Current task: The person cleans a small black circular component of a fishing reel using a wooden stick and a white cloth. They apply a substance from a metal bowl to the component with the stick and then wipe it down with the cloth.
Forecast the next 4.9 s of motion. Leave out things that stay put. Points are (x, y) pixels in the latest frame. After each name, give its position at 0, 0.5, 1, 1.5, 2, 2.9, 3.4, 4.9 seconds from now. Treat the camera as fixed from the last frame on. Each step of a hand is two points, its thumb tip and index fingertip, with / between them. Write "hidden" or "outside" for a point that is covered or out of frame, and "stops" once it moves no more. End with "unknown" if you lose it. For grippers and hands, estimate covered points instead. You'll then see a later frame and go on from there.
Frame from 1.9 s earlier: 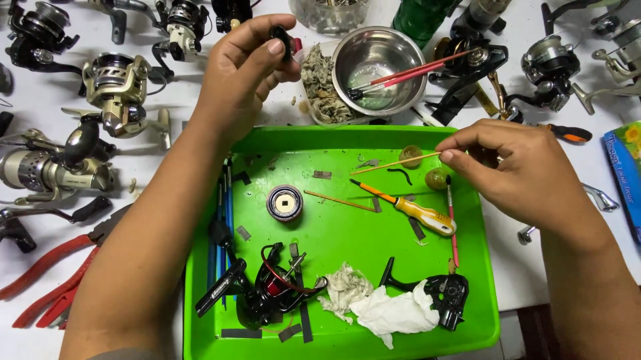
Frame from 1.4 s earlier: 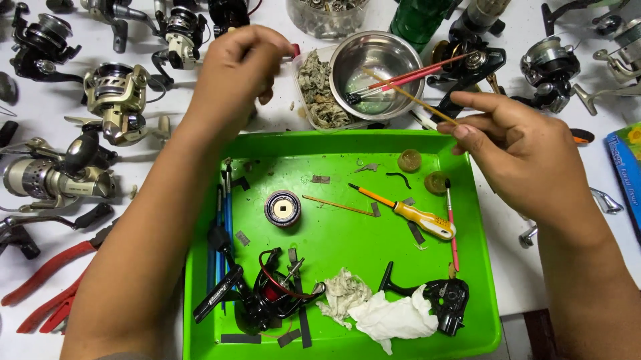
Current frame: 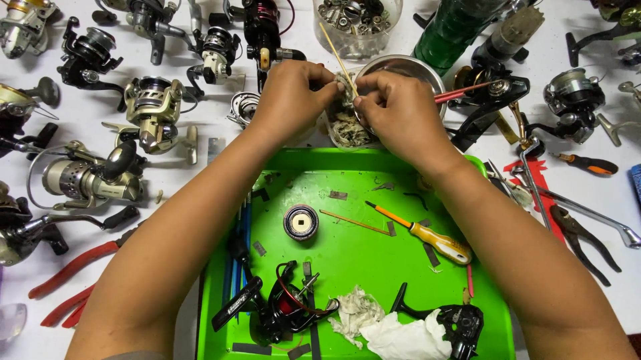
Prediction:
small round black reel knob: hidden hidden (309, 76) (299, 67) (289, 63) (313, 85) (314, 87) (320, 70)
long wooden stick: (342, 66) (337, 61) (335, 67) (357, 107) (352, 103) (339, 75) (335, 67) (370, 85)
small scrap of dirty white cloth: (342, 84) (345, 78) (342, 73) (334, 62) (323, 53) (356, 96) (353, 96) hidden
left hand: (340, 86)/(340, 90) (349, 81)/(345, 87) (347, 75)/(340, 84) (336, 64)/(335, 68) (326, 53)/(325, 63) (350, 88)/(348, 89) (348, 93)/(351, 94) (360, 61)/(354, 78)
right hand: (358, 98)/(354, 85) (355, 100)/(349, 95) (358, 108)/(356, 110) (376, 136)/(372, 138) (377, 139)/(367, 141) (362, 114)/(357, 120) (354, 113)/(357, 116) (380, 97)/(357, 83)

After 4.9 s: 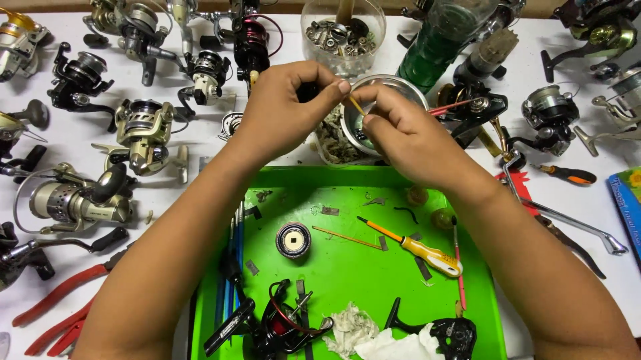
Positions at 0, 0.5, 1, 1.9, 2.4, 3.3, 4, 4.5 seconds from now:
small round black reel knob: (307, 93) (312, 102) (325, 105) (348, 129) (349, 134) stops
long wooden stick: (357, 106) (411, 54) (479, 52) (447, 102) (433, 117) (425, 127) (426, 118) (420, 124)
left hand: (346, 84)/(341, 100) (318, 64)/(339, 83) (322, 102)/(335, 69) (345, 144)/(356, 115) (346, 142)/(363, 119) (346, 145)/(364, 124) stops
right hand: (366, 117)/(344, 104) (413, 73)/(386, 69) (466, 35)/(424, 64) (405, 112)/(394, 107) (393, 120)/(379, 115) (385, 129)/(376, 122) (390, 124)/(374, 125) (386, 130)/(375, 127)

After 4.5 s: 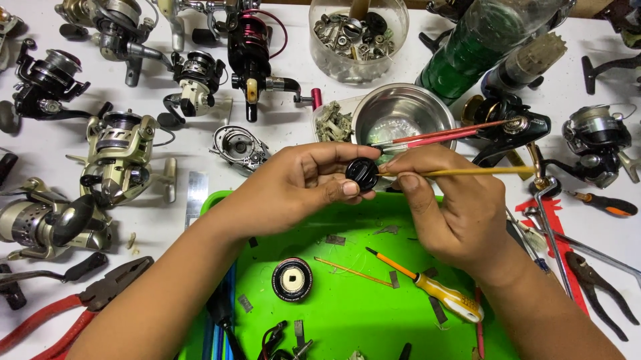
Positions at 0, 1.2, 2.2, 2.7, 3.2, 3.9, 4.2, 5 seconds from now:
long wooden stick: (456, 172) (457, 178) (444, 177) (463, 158) (452, 172) (440, 178) (445, 177) (448, 174)
right hand: (411, 176)/(396, 168) (409, 178)/(395, 166) (401, 180)/(384, 174) (414, 165)/(395, 160) (405, 177)/(390, 166) (398, 179)/(381, 173) (399, 175)/(385, 167) (400, 176)/(386, 168)

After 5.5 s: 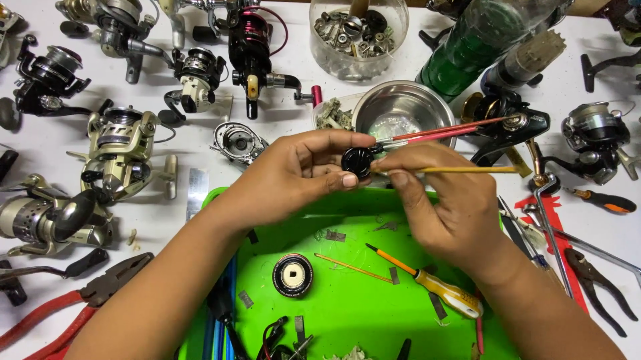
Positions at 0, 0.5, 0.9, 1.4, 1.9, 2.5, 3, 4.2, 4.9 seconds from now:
long wooden stick: (446, 170) (453, 168) (436, 184) (430, 182) (428, 185) (431, 181) (432, 181) (449, 160) (429, 182)
right hand: (397, 172)/(382, 166) (405, 172)/(387, 164) (393, 181)/(380, 172) (385, 183)/(372, 174) (388, 182)/(375, 177) (391, 179)/(380, 173) (393, 180)/(378, 173) (404, 167)/(386, 167) (384, 181)/(374, 175)

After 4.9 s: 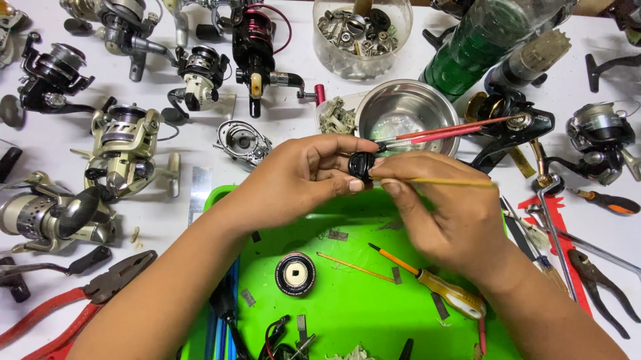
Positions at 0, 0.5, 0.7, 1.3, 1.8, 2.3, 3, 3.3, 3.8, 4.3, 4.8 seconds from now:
long wooden stick: (434, 181) (479, 166) (457, 180) (452, 185) (457, 186) (439, 191) (445, 179) (465, 175) (441, 188) (450, 169) (451, 166)
left hand: (359, 187)/(376, 150) (360, 188)/(355, 145) (360, 188)/(350, 144) (358, 182)/(368, 136) (358, 181)/(374, 139) (361, 185)/(379, 144) (360, 193)/(383, 148) (360, 194)/(377, 156) (362, 192)/(377, 159) (359, 182)/(385, 157) (357, 179)/(384, 153)
right hand: (389, 180)/(378, 173) (423, 166)/(404, 158) (403, 178)/(388, 167) (403, 180)/(389, 170) (407, 181)/(391, 170) (395, 182)/(382, 169) (398, 175)/(388, 162) (411, 170)/(398, 158) (397, 177)/(387, 164) (404, 165)/(388, 156) (405, 163)/(391, 154)

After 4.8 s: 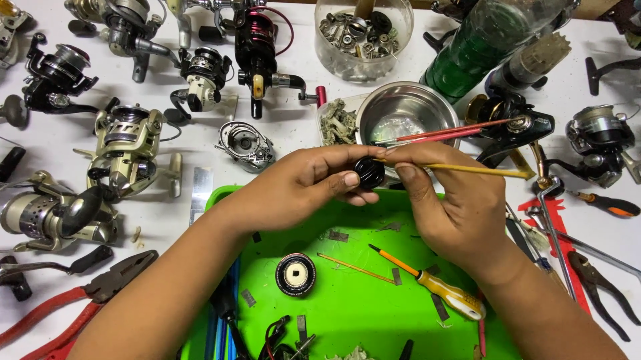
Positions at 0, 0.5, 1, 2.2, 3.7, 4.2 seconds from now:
long wooden stick: (451, 167) (453, 158) (446, 166) (432, 172) (429, 191) (449, 163)
left hand: (358, 179)/(385, 154) (355, 179)/(385, 149) (360, 186)/(382, 145) (360, 181)/(376, 165) (362, 198)/(375, 162) (357, 187)/(375, 162)
right hand: (406, 164)/(391, 155) (407, 162)/(391, 157) (401, 167)/(384, 160) (392, 176)/(381, 169) (386, 177)/(377, 170) (395, 164)/(386, 157)

